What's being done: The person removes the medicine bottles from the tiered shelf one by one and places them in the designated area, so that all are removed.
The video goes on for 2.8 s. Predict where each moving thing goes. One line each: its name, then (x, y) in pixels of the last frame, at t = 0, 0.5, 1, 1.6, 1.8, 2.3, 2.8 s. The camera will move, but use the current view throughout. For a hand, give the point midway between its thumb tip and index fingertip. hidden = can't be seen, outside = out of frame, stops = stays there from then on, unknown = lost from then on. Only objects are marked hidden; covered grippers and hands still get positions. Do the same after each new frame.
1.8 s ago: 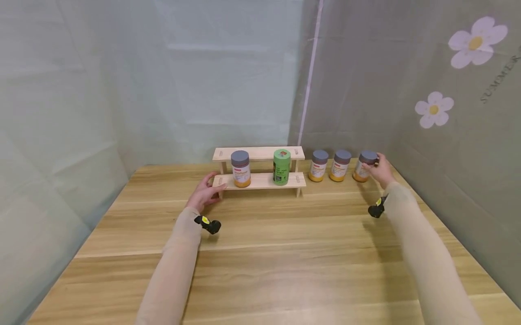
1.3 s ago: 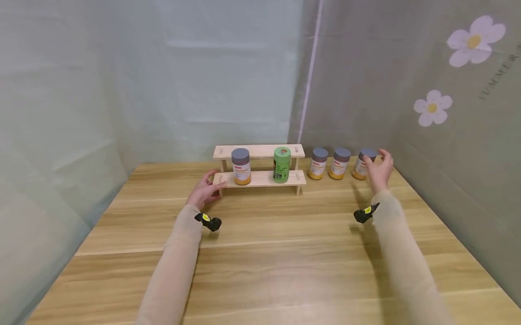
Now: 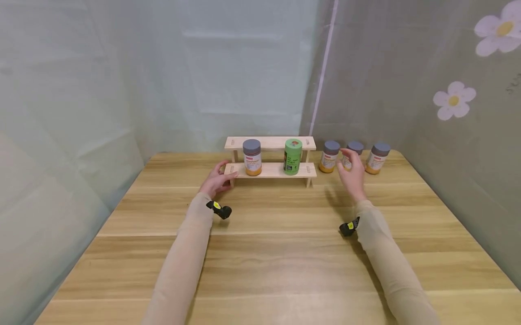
right hand: (332, 155) (321, 149) (298, 145) (288, 149) stops

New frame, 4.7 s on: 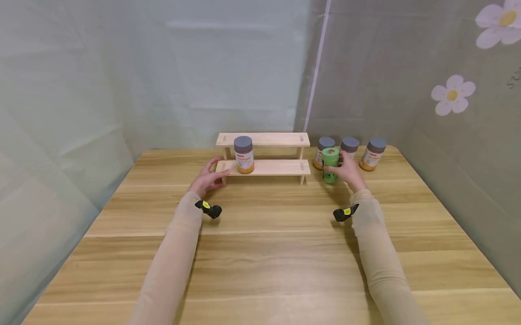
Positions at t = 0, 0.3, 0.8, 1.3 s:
right hand: (322, 159) (324, 160) (324, 158) (326, 147)

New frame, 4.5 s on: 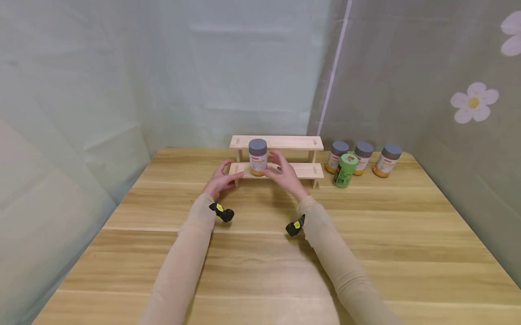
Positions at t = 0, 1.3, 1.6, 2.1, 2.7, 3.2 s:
gray-capped white and orange medicine bottle: (258, 157) (262, 159) (262, 159) (271, 156) (279, 160) (295, 162)
right hand: (257, 160) (255, 158) (253, 158) (262, 155) (270, 158) (286, 160)

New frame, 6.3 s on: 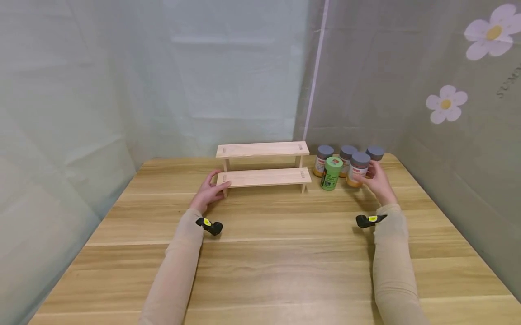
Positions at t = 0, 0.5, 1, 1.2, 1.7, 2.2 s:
right hand: (351, 167) (351, 173) (350, 173) (350, 173) (351, 170) (354, 153)

